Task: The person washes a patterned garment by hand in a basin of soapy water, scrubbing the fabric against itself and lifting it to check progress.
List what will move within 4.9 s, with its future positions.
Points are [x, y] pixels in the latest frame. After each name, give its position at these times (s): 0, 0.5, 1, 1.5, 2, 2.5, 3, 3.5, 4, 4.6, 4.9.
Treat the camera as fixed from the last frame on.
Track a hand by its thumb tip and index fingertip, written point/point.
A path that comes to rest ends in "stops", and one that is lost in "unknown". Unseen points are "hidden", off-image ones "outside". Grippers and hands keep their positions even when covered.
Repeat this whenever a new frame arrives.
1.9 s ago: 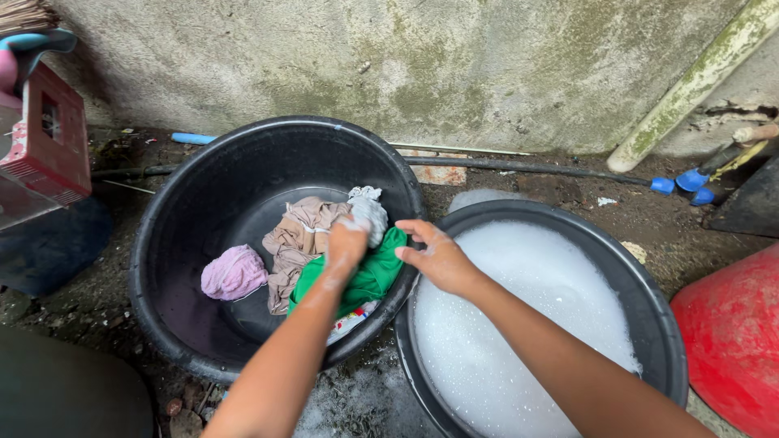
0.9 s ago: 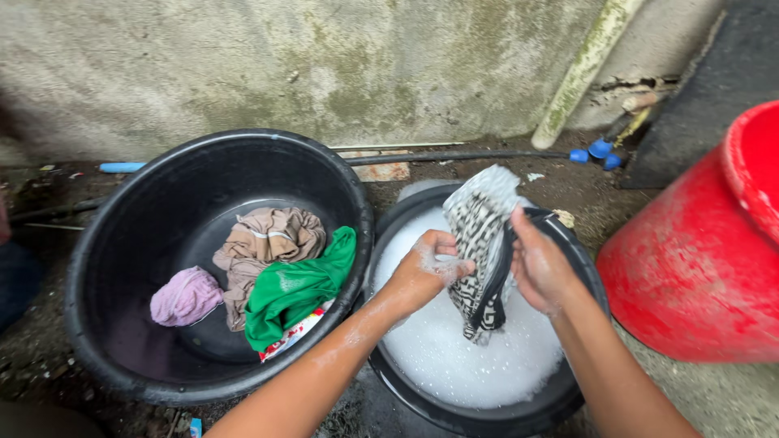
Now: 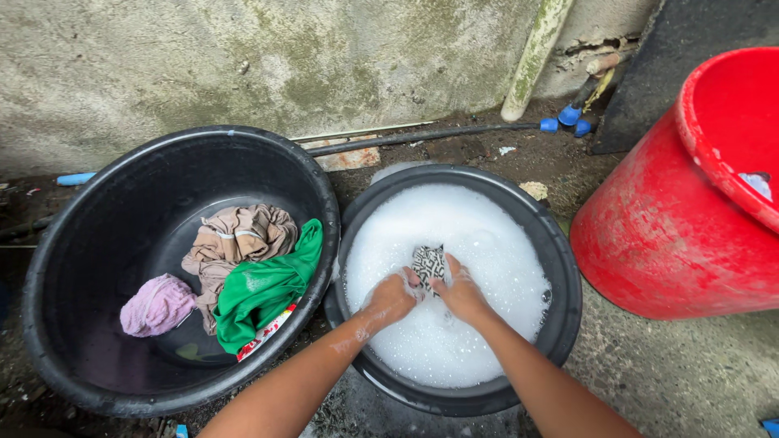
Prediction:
black and white patterned garment: [427, 265] [418, 287] [444, 253] [440, 277] [431, 304] [463, 231] [457, 262] [459, 275] [421, 270] [477, 239] [455, 269]
left hand: [421, 295]/[413, 285] [409, 285]/[400, 262] [422, 275]/[418, 263] [411, 252]/[412, 250] [408, 316]/[411, 305] [444, 205]/[444, 184] [378, 251]/[387, 249] [463, 231]/[476, 252] [375, 235]/[381, 227] [409, 278]/[394, 262] [399, 265]/[408, 253]
right hand: [431, 279]/[450, 252] [422, 285]/[421, 280] [473, 220]/[466, 212] [474, 271]/[463, 257] [451, 320]/[444, 288] [488, 193]/[470, 182] [529, 231]/[526, 220] [416, 283]/[397, 286] [462, 251]/[438, 247] [574, 184]/[569, 186] [525, 217]/[519, 221]

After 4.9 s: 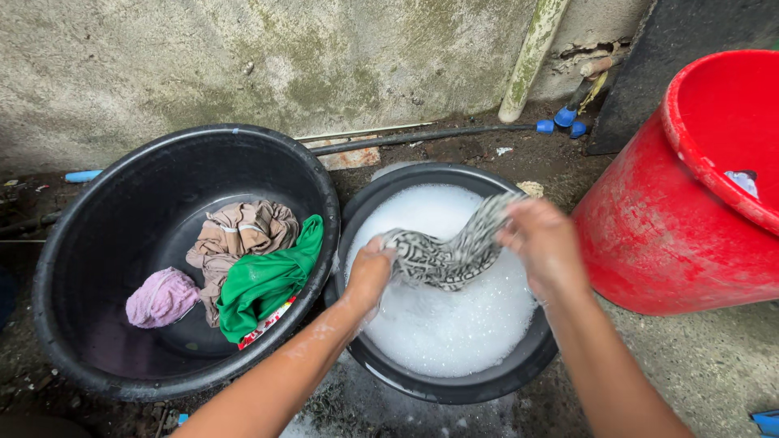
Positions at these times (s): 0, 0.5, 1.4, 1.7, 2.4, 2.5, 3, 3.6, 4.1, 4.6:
black and white patterned garment: [448, 255] [435, 260] [430, 282] [433, 263] [459, 264] [450, 260] [418, 264] [428, 263] [427, 261] [454, 240]
left hand: [395, 253]/[404, 242] [417, 262]/[405, 248] [424, 264]/[418, 241] [379, 261]/[366, 236] [424, 265]/[425, 266] [409, 250]/[413, 253] [422, 210]/[427, 217] [365, 228]/[364, 238] [398, 245]/[403, 235] [423, 226]/[435, 221]
right hand: [513, 204]/[507, 208] [458, 231]/[445, 224] [445, 250]/[439, 253] [473, 217]/[471, 224] [496, 200]/[490, 205] [499, 195]/[493, 206] [425, 277]/[419, 255] [507, 208]/[502, 211] [444, 236]/[433, 230] [494, 195]/[480, 194]

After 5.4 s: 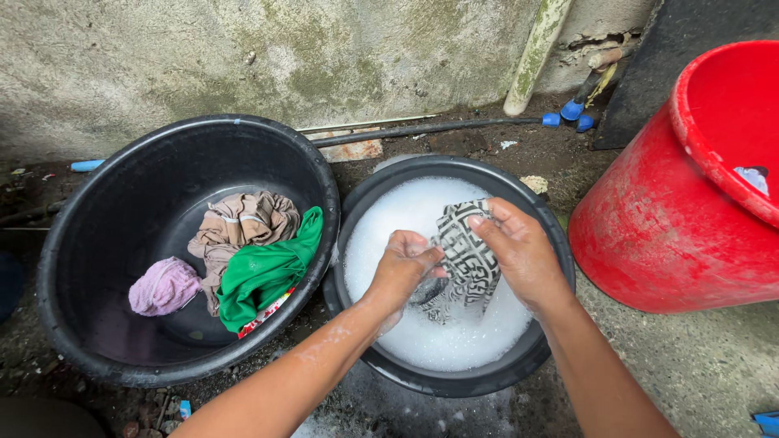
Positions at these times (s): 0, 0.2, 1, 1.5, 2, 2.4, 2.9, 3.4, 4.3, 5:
black and white patterned garment: [464, 255] [462, 259] [433, 290] [506, 231] [471, 226] [427, 270] [445, 244] [500, 170] [435, 269] [458, 254]
left hand: [439, 250]/[434, 247] [443, 257]/[444, 262] [443, 233]/[443, 231] [409, 274]/[392, 267] [402, 217]/[381, 210] [392, 296]/[389, 298] [351, 245]/[335, 243] [351, 131]/[320, 130] [410, 287]/[407, 289] [408, 211]/[401, 222]
right hand: [472, 220]/[463, 217] [470, 221]/[459, 219] [445, 252]/[439, 249] [667, 84]/[654, 122] [570, 160]/[580, 169] [475, 283]/[475, 277] [561, 215]/[565, 212] [756, 49]/[746, 37] [476, 275]/[474, 273] [547, 201]/[532, 202]

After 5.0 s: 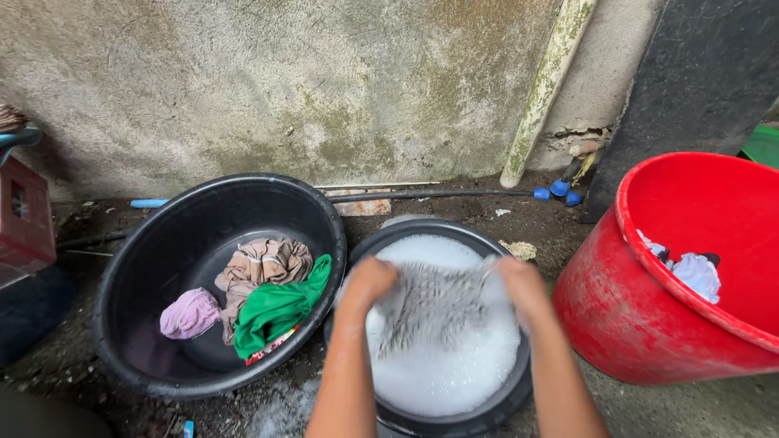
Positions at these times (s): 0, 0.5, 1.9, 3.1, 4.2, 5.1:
black and white patterned garment: [428, 304] [436, 281] [408, 308] [442, 320] [410, 302] [423, 291]
left hand: [391, 266]/[386, 275] [438, 241]/[443, 236] [362, 262]/[370, 262] [451, 315]/[431, 291] [413, 295]/[421, 293] [417, 260]/[424, 263]
right hand: [499, 267]/[489, 267] [463, 233]/[464, 227] [430, 309]/[428, 302] [433, 272]/[435, 288] [417, 282]/[423, 285] [425, 301]/[422, 294]

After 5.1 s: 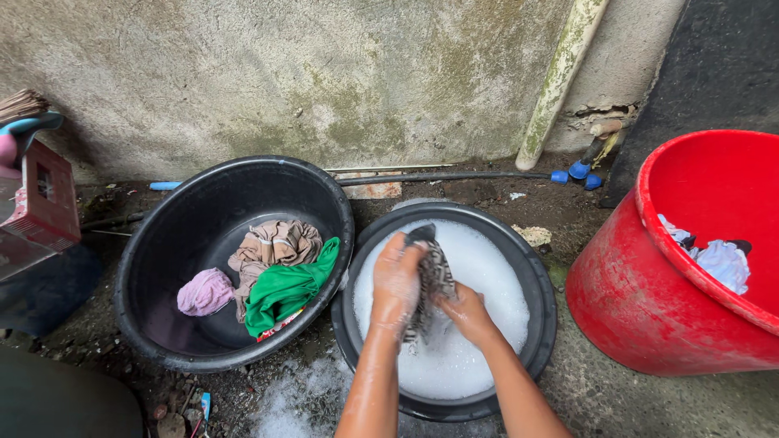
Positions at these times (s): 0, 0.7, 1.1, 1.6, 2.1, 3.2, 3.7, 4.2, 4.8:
black and white patterned garment: [431, 280] [404, 299] [440, 304] [415, 304] [412, 300] [444, 267] [449, 262] [432, 287] [429, 285]
left hand: [423, 249]/[431, 251] [410, 282]/[418, 283] [425, 260]/[428, 260] [382, 237]/[381, 233] [386, 234]/[394, 228] [455, 304]/[440, 301] [455, 296]/[440, 293] [418, 258]/[418, 265] [414, 264]/[411, 273]
right hand: [433, 289]/[431, 281] [392, 287]/[392, 289] [462, 277]/[458, 280] [433, 326]/[426, 330] [424, 325]/[420, 332] [474, 244]/[474, 245] [481, 242]/[483, 241] [448, 262]/[443, 266] [453, 258]/[451, 265]

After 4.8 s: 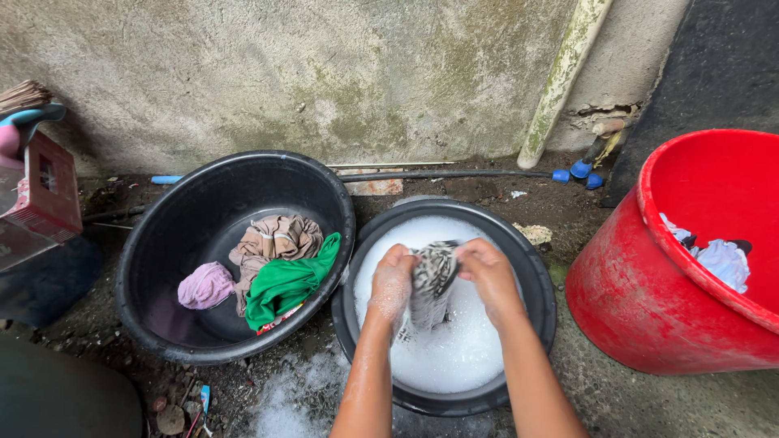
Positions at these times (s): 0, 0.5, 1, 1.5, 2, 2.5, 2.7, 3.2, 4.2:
black and white patterned garment: [431, 280] [449, 313] [418, 291] [411, 302] [439, 315] [413, 297] [407, 314] [444, 308] [445, 298]
left hand: [416, 258]/[413, 268] [451, 283]/[445, 274] [363, 250]/[360, 257] [414, 283]/[429, 285] [447, 293]/[428, 275] [372, 246]/[381, 248] [405, 268]/[418, 269] [440, 278]/[441, 282] [440, 273]/[445, 280]
right hand: [455, 253]/[454, 261] [442, 270]/[442, 274] [448, 289]/[439, 273] [418, 267]/[429, 266] [444, 266]/[438, 269] [440, 290]/[434, 280] [385, 303]/[370, 279] [452, 266]/[456, 277] [456, 254]/[453, 271]

